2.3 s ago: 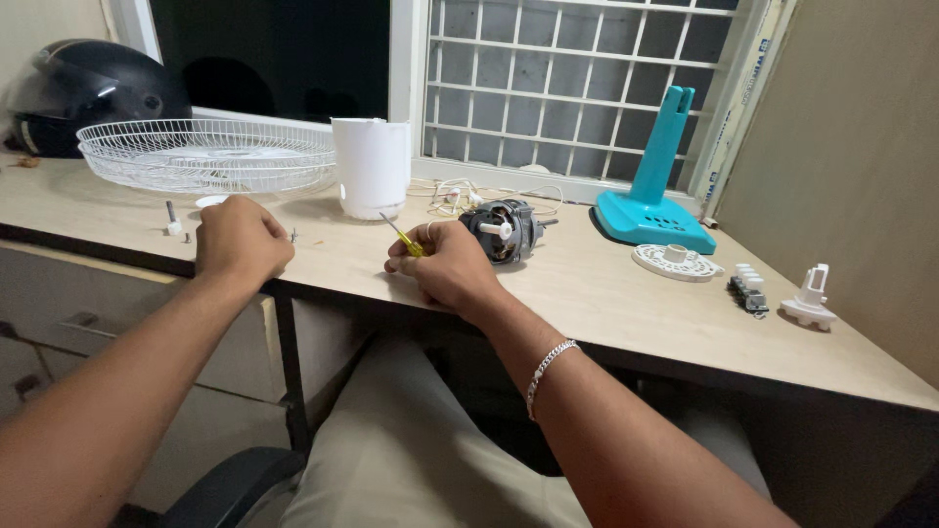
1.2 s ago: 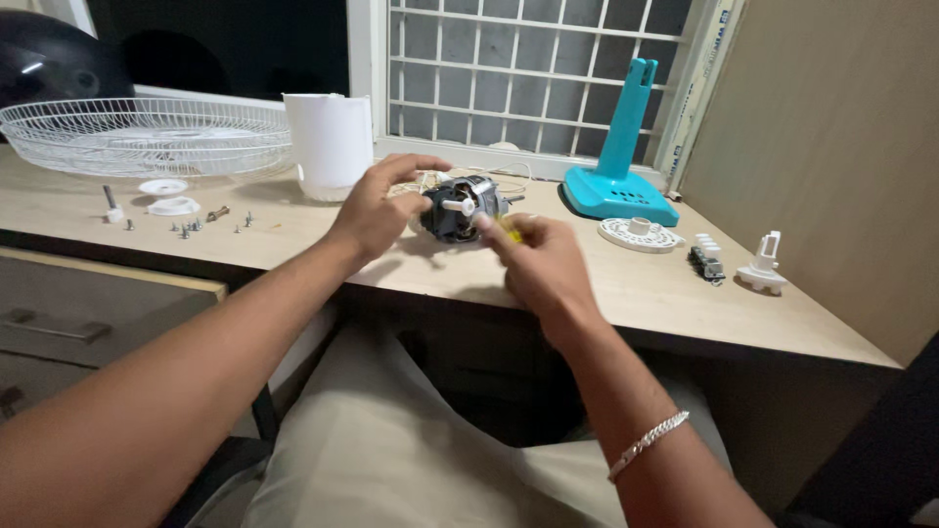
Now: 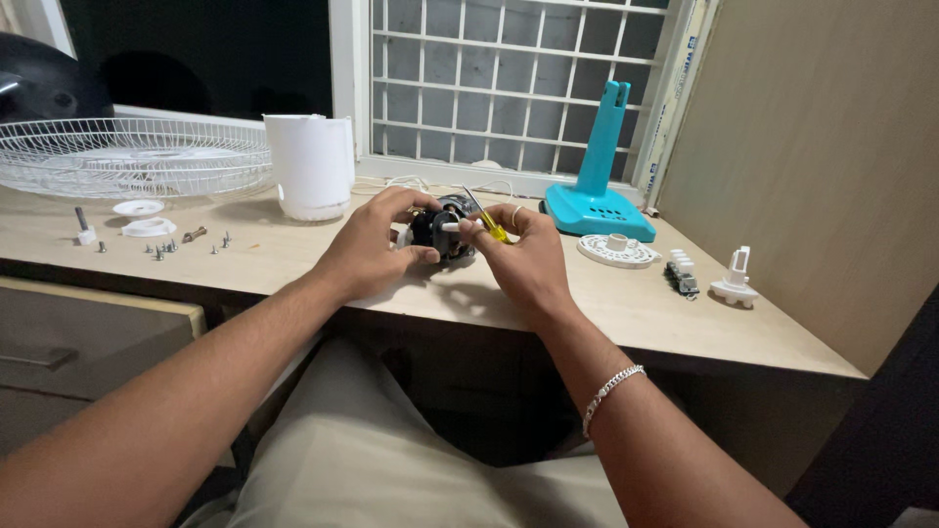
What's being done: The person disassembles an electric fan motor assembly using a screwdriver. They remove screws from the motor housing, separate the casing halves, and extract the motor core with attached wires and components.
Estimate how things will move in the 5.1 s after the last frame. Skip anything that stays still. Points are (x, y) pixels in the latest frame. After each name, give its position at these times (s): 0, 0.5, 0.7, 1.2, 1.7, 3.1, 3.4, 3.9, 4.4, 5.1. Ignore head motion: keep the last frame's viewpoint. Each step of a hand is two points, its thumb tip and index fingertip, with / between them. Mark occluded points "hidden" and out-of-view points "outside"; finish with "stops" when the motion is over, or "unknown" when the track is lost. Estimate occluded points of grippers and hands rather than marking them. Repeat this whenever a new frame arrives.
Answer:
yellow-handled screwdriver: (490, 223) (514, 212) (524, 209) (535, 214) (526, 216) (517, 217) (507, 217) stops
black gearbox cover with white shaft: (445, 230) (454, 229) (460, 227) (477, 214) (472, 215) (460, 226) (448, 233) (442, 226) (448, 212) (457, 194)
left hand: (440, 262)/(438, 211) (434, 255)/(448, 218) (433, 255)/(445, 218) (438, 258)/(444, 216) (454, 256)/(442, 218) (457, 258)/(434, 189) (463, 295)/(455, 220) (455, 275)/(445, 211) (448, 244)/(428, 192) (432, 223)/(424, 220)
right hand: (465, 223)/(468, 226) (488, 214)/(486, 224) (502, 217)/(495, 225) (511, 212)/(498, 229) (502, 216)/(491, 237) (494, 215)/(488, 243) (483, 213)/(477, 247) (484, 211)/(478, 230) stops

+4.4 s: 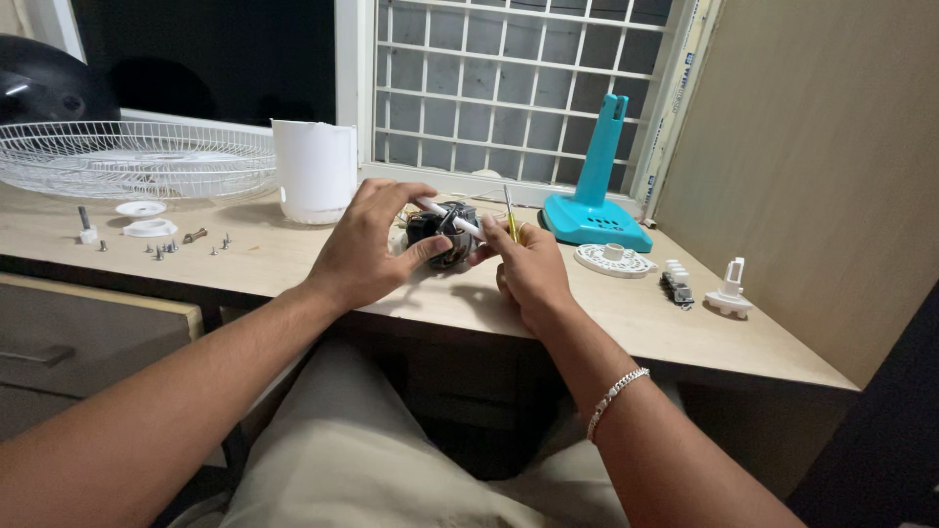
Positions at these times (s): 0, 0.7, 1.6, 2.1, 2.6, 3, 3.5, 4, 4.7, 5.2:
black gearbox cover with white shaft: (449, 219) (458, 201) (444, 211) (416, 191) (369, 194) (353, 195) (342, 192) (347, 201) (338, 202) (333, 189)
left hand: (449, 250)/(430, 199) (433, 229)/(426, 226) (435, 232)/(424, 219) (405, 206)/(399, 198) (371, 205)/(368, 209) (341, 206)/(353, 205) (335, 203)/(344, 200) (352, 212)/(338, 196) (340, 215)/(330, 189) (369, 184)/(335, 194)
right hand: (488, 218)/(478, 238) (484, 218)/(475, 238) (473, 223)/(466, 244) (482, 217)/(464, 238) (475, 220)/(460, 247) stops

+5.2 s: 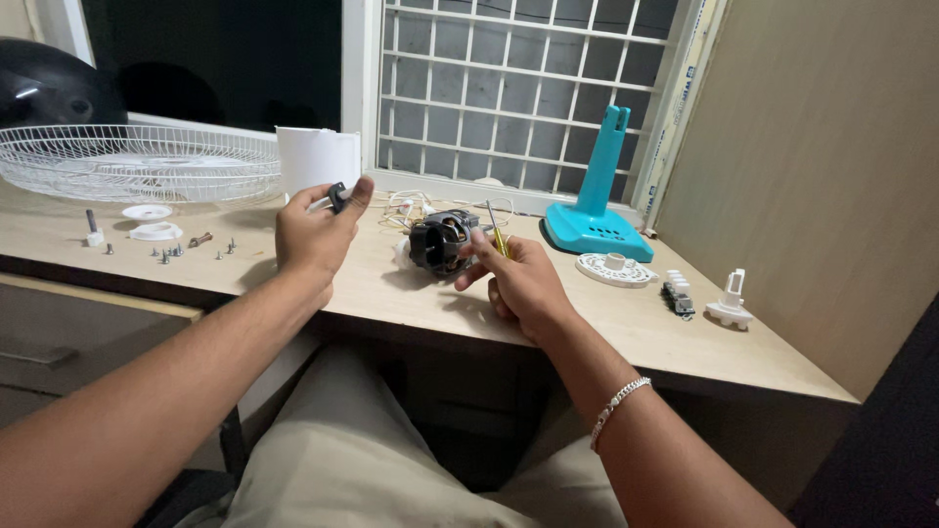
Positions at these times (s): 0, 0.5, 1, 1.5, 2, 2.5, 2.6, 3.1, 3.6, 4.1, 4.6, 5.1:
yellow-handled screwdriver: (497, 238) (499, 239) (500, 240) (500, 239) (499, 236) (499, 238) (496, 238) (505, 233) (530, 229) (543, 207) (529, 220) (553, 204)
black gearbox cover with white shaft: (336, 197) (337, 202) (342, 204) (337, 195) (298, 172) (276, 144) (332, 158) (453, 207) (491, 208) (483, 227) (478, 235) (492, 221)
left hand: (372, 192)/(338, 201) (374, 195)/(345, 201) (383, 220)/(308, 166) (366, 184)/(346, 199) (326, 192)/(305, 184) (272, 118)/(294, 146) (326, 141)/(340, 166) (444, 212)/(456, 208) (483, 227)/(487, 168) (466, 217)/(462, 219) (427, 234)/(440, 253) (478, 217)/(467, 207)
right hand: (476, 233)/(464, 257) (477, 234)/(465, 258) (478, 232)/(463, 258) (477, 233)/(463, 257) (479, 232)/(465, 256) (476, 232)/(464, 257) (473, 229)/(461, 255) (477, 230)/(470, 221) (506, 227)/(505, 251) (514, 196)/(517, 242) (503, 218)/(509, 256) (524, 191)/(521, 235)

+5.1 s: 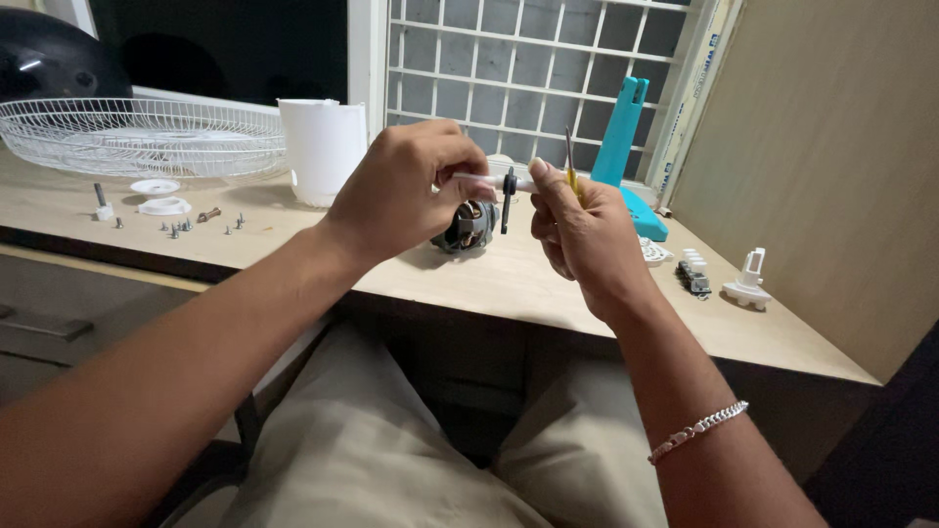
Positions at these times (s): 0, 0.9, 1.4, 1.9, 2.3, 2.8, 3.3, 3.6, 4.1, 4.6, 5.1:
yellow-handled screwdriver: (572, 176) (573, 168) (573, 174) (568, 186) (576, 176) (568, 173) (569, 180) (545, 210) (567, 211) stops
black gearbox cover with white shaft: (508, 194) (510, 186) (509, 191) (504, 196) (513, 190) (505, 189) (505, 208) (490, 238) (500, 229) (509, 231) (507, 234)
left hand: (493, 189)/(482, 179) (490, 175)/(485, 182) (467, 171)/(479, 187) (442, 186)/(469, 202) (484, 183)/(473, 189) (461, 169)/(479, 187) (540, 237)/(516, 189) (496, 188)/(469, 245) (521, 202)/(508, 177) (531, 283)/(494, 229) (503, 260)/(500, 221)
right hand: (542, 162)/(538, 209) (546, 158)/(542, 213) (543, 162)/(537, 208) (536, 175)/(526, 212) (545, 165)/(532, 203) (533, 166)/(522, 199) (538, 178)/(545, 218) (513, 212)/(521, 245) (536, 209)/(544, 240) (539, 212)/(551, 241) (535, 215)/(554, 242)

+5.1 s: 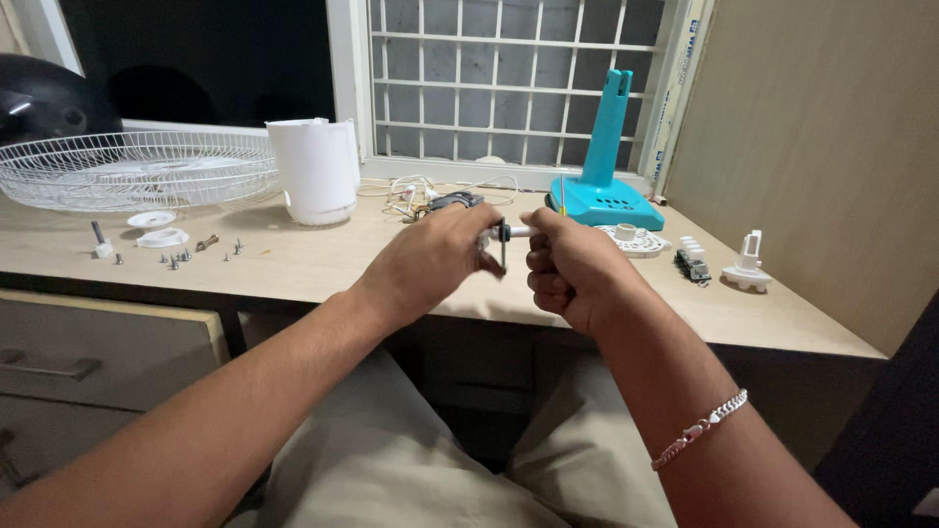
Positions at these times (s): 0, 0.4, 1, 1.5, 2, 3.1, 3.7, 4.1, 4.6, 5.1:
yellow-handled screwdriver: (562, 207) (551, 211) (563, 189) (567, 193) (549, 191) (601, 187) (616, 209) (596, 196) (567, 194) (568, 186)
black gearbox cover with white shaft: (503, 238) (491, 234) (494, 205) (505, 219) (493, 226) (504, 223) (518, 233) (512, 231) stops
left hand: (501, 263)/(495, 225) (460, 241)/(477, 248) (473, 229)/(468, 246) (534, 264)/(529, 177) (490, 213)/(480, 240) (516, 225)/(492, 231) (513, 227)/(498, 228) (498, 229)/(488, 232) (478, 233)/(478, 242) (478, 241)/(485, 247)
right hand: (529, 216)/(550, 241) (517, 216)/(535, 244) (529, 174)/(539, 233) (537, 195)/(541, 225) (517, 195)/(525, 229) (525, 195)/(530, 200) (555, 186)/(542, 195) (543, 188)/(543, 207) (526, 188)/(527, 214) (524, 186)/(524, 210)

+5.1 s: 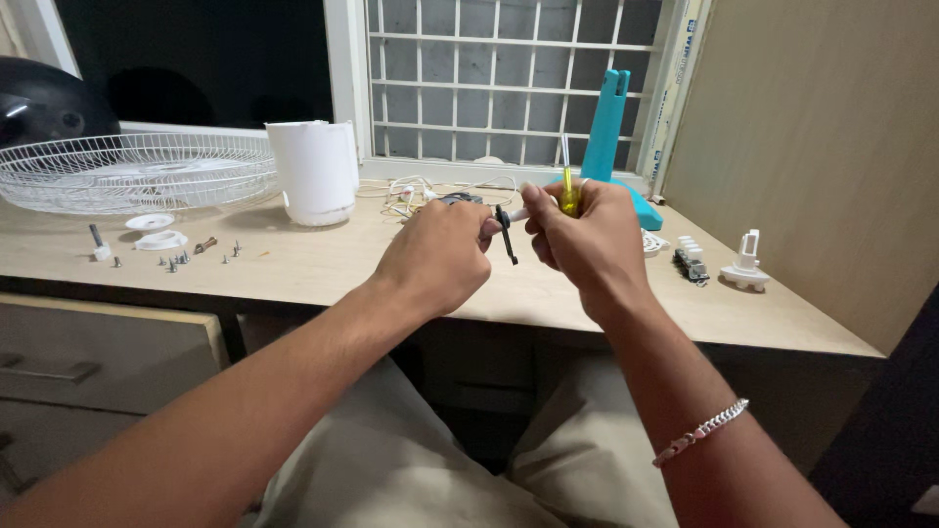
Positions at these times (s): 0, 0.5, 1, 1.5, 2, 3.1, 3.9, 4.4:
yellow-handled screwdriver: (568, 183) (564, 196) (565, 183) (556, 166) (565, 224) (530, 228) stops
black gearbox cover with white shaft: (505, 229) (511, 227) (492, 203) (490, 196) (507, 249) (489, 261) (488, 256) (497, 254)
left hand: (478, 239)/(484, 245) (498, 212)/(489, 250) (480, 173)/(477, 247) (486, 174)/(478, 244) (532, 275)/(518, 236) (490, 253)/(486, 266) (490, 237)/(483, 258) (501, 244)/(496, 256)
right hand: (524, 184)/(524, 208) (531, 163)/(553, 232) (525, 160)/(520, 223) (511, 150)/(536, 221) (539, 217)/(543, 263) (504, 224)/(521, 269) (494, 221)/(515, 260) (495, 228)/(524, 260)

